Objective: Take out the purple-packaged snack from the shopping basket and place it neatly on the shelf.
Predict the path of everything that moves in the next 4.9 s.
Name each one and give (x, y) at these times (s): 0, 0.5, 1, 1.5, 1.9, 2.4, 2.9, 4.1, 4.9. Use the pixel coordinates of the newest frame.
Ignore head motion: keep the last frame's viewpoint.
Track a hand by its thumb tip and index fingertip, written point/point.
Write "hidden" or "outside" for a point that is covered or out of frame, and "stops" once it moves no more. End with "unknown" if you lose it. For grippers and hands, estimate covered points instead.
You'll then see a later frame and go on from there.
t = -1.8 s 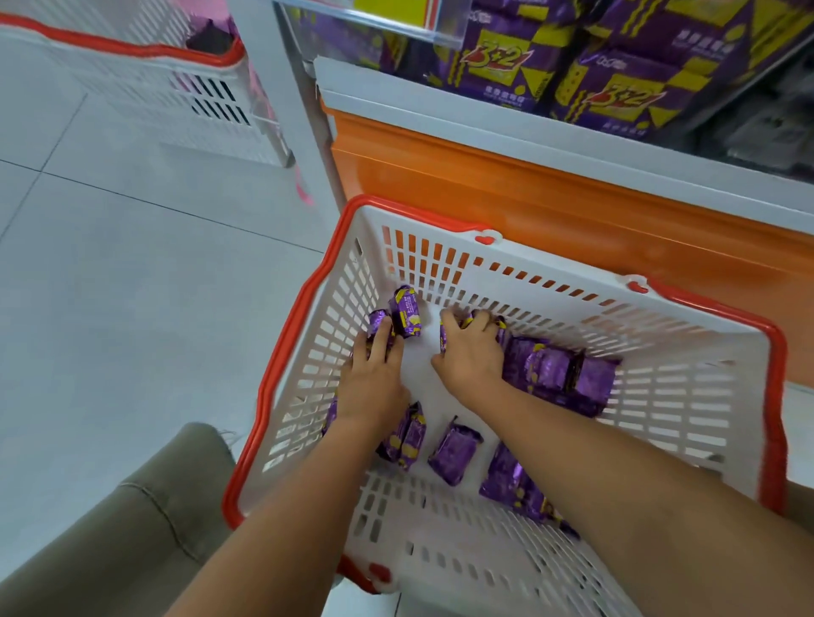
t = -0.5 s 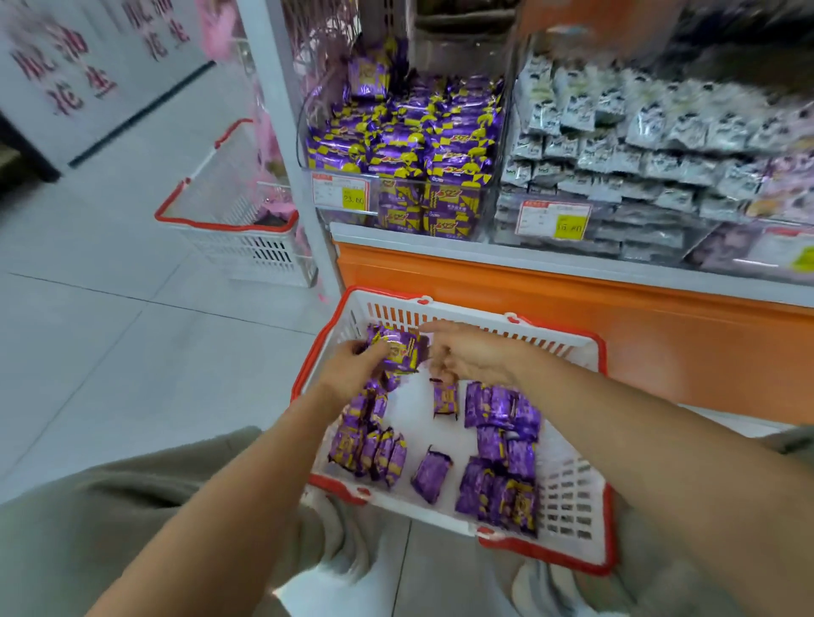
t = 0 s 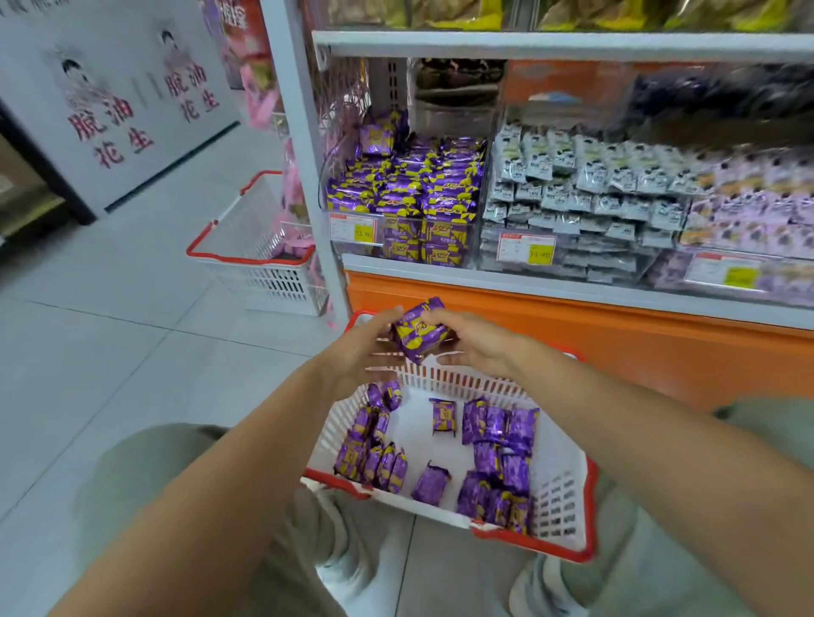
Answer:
first bunch of purple snack packets: (421, 331) (403, 300) (383, 187) (385, 144) (373, 151) stops
second bunch of purple snack packets: (485, 422) (485, 422) (485, 422) (485, 422) (485, 422) (485, 422) (485, 422) (463, 419) (447, 412)
purple snack packet with yellow label: (443, 416) (443, 416) (443, 416) (443, 416) (443, 416) (443, 416) (443, 416) (443, 416) (416, 409)
left hand: (405, 313)/(413, 338) (400, 306)/(411, 310) (385, 202)/(385, 206) (373, 207)/(356, 188) (371, 207)/(354, 187) (363, 207)/(346, 184) (377, 391)/(371, 389) (399, 448)/(392, 430) (411, 434)/(410, 415)
right hand: (416, 319)/(414, 329) (407, 285)/(406, 299) (393, 201)/(399, 182) (388, 151)/(410, 130) (373, 153)/(394, 119) (377, 154)/(406, 123) (436, 331)/(427, 332) (452, 420)/(493, 402) (460, 402)/(459, 405)

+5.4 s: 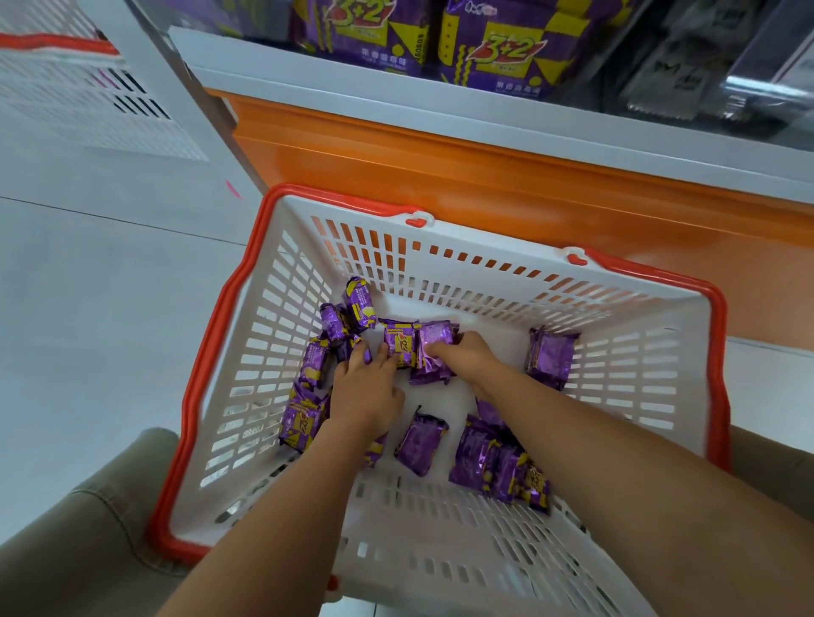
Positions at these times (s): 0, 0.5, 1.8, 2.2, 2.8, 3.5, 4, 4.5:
second bunch of purple snack packets: (435, 349) (441, 357) (357, 347) (362, 306) (499, 304) (494, 281) hidden hidden
left hand: (397, 381)/(398, 344) (432, 389)/(423, 318) (342, 355)/(354, 342) (395, 186)/(453, 252) (576, 434)/(501, 288) (587, 478)/(403, 204) unknown
right hand: (418, 346)/(438, 353) (420, 327)/(425, 337) (438, 353)/(433, 284) (397, 350)/(403, 280) (524, 318)/(496, 221) (496, 386)/(486, 218) unknown

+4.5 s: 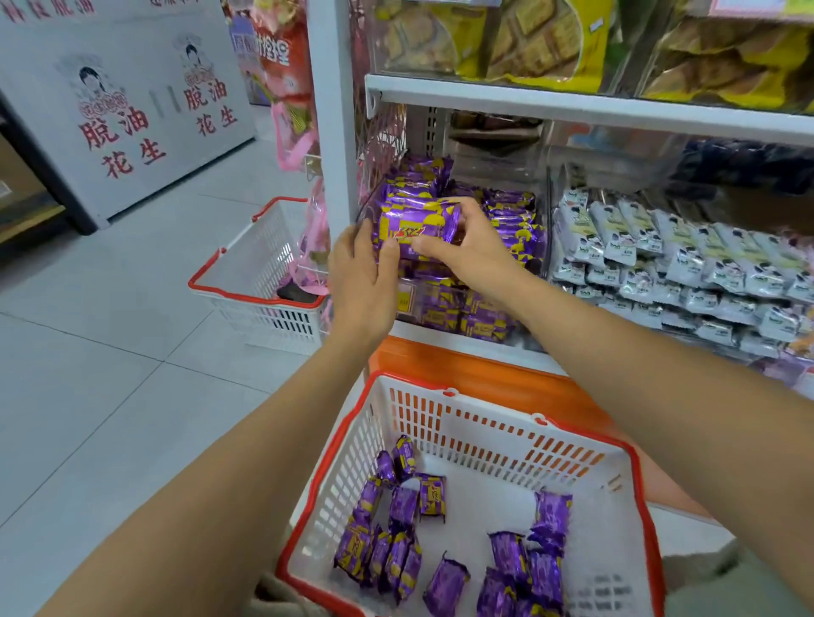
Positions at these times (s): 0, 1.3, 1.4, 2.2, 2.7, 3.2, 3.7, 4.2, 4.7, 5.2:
second bunch of purple snack packets: (418, 224) (399, 221) stops
third bunch of purple snack packets: hidden hidden hidden hidden (510, 551) (501, 542) (491, 511) (487, 611) (483, 535) (481, 444)
left hand: (391, 235)/(374, 215) (392, 255)/(373, 230) (387, 250)/(372, 229) (422, 338)/(423, 338) (425, 535)/(415, 533) (415, 549)/(411, 518) (411, 548)/(411, 519) (411, 547)/(411, 520) (452, 568)/(462, 482) (483, 473)/(473, 418)
right hand: (414, 245)/(435, 217) (392, 227)/(428, 214) (390, 227)/(427, 214) (451, 320)/(444, 309) (500, 530)/(514, 528) (493, 553)/(498, 525) (486, 504)/(498, 509) (473, 599)/(492, 573) (471, 516)/(485, 524) (489, 395)/(487, 462)

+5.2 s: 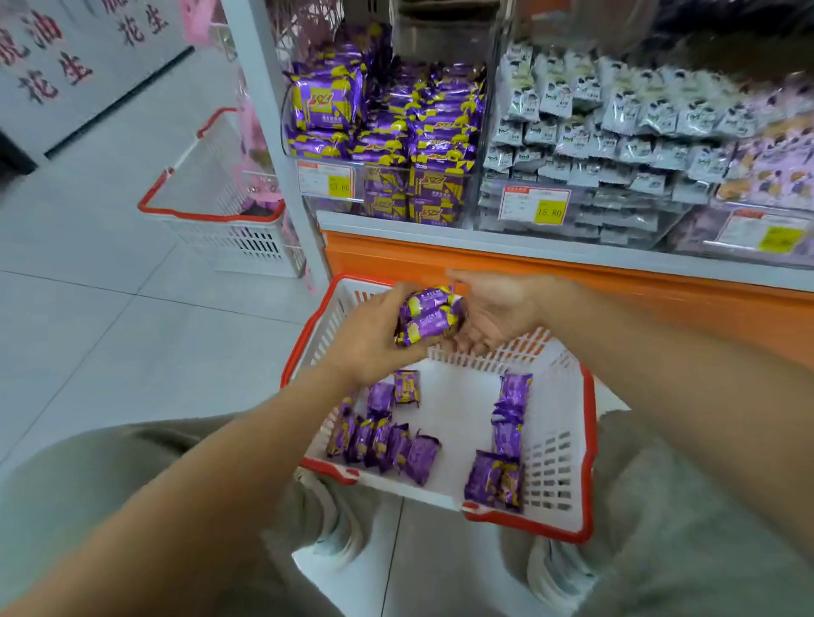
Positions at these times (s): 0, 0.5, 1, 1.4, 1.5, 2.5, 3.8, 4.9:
third bunch of purple snack packets: (429, 317) (432, 263) (413, 248) (394, 238) (392, 234) (388, 232) (410, 58) (417, 45)
left hand: (430, 340)/(421, 294) (432, 267)/(435, 279) (402, 262)/(434, 266) (387, 228)/(415, 225) (379, 214)/(401, 212) (370, 210)/(391, 211) (375, 65)/(361, 41) (378, 57)/(367, 31)
right hand: (438, 274)/(437, 334) (434, 266)/(429, 248) (403, 283)/(415, 230) (410, 264)/(401, 205) (412, 260)/(399, 196) (377, 273)/(381, 189) (397, 58)/(432, 42) (406, 62)/(432, 30)

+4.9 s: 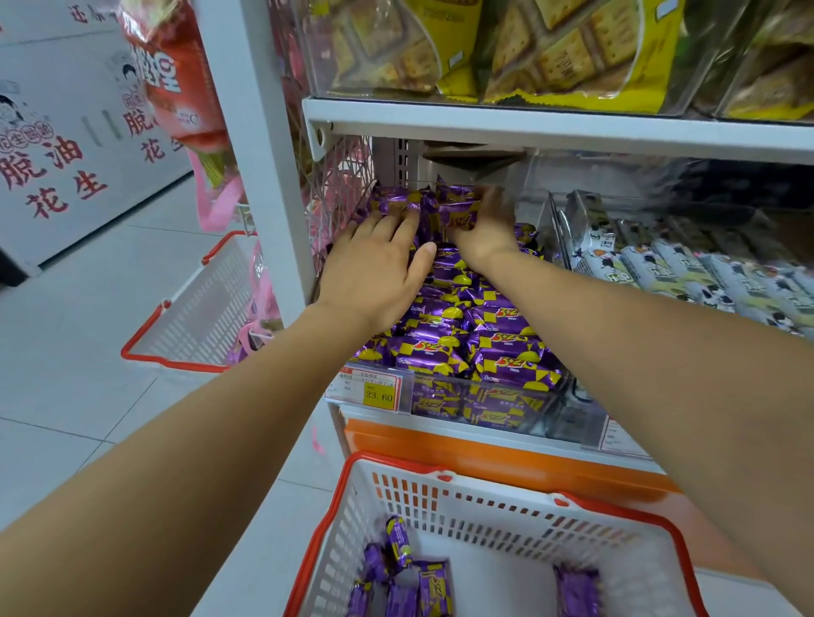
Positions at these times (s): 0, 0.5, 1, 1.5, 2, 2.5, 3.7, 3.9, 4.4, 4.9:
left hand: (428, 242)/(411, 206) (436, 253)/(411, 210) (431, 395)/(421, 353) outside outside outside outside outside outside outside/(471, 595)
right hand: (447, 226)/(475, 194) (443, 233)/(500, 187) (481, 300)/(467, 293) (502, 600)/(514, 606) outside outside outside outside outside (499, 574)/outside

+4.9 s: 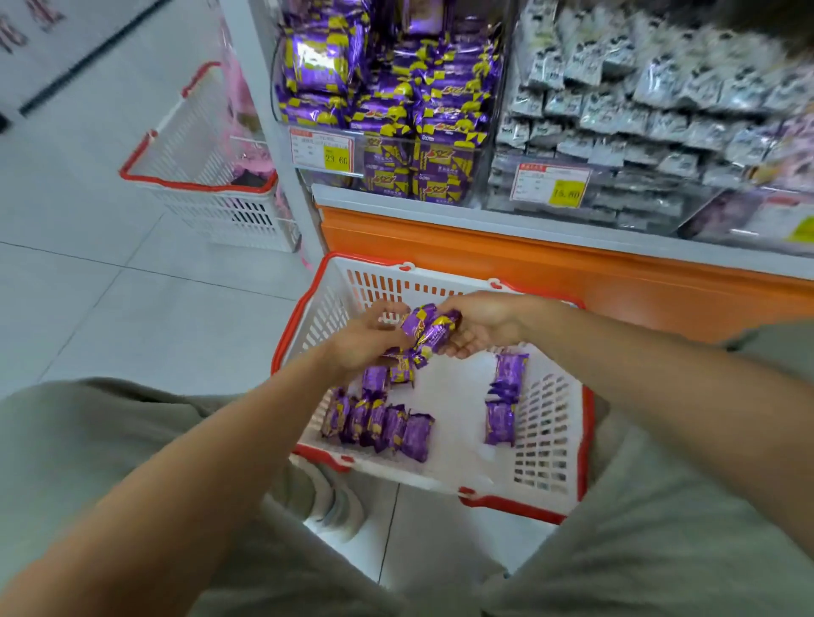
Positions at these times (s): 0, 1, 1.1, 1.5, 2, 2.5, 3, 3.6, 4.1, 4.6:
fourth bunch of purple snack packets: (430, 331) (424, 266) (424, 263) (414, 281) (406, 277) (407, 270) (397, 171) (404, 20) stops
left hand: (410, 344)/(411, 318) (407, 270)/(418, 274) (396, 273)/(422, 280) (417, 289)/(417, 291) (391, 301)/(391, 287) (412, 289)/(399, 262) (394, 185)/(393, 148) (368, 68)/(348, 22) (370, 78)/(349, 30) (369, 76)/(342, 25)
right hand: (435, 311)/(431, 338) (428, 255)/(429, 249) (426, 252)/(426, 247) (413, 280)/(407, 249) (425, 292)/(413, 226) (417, 274)/(410, 242) (399, 193)/(394, 150) (411, 40)/outside (402, 49)/outside (404, 47)/outside

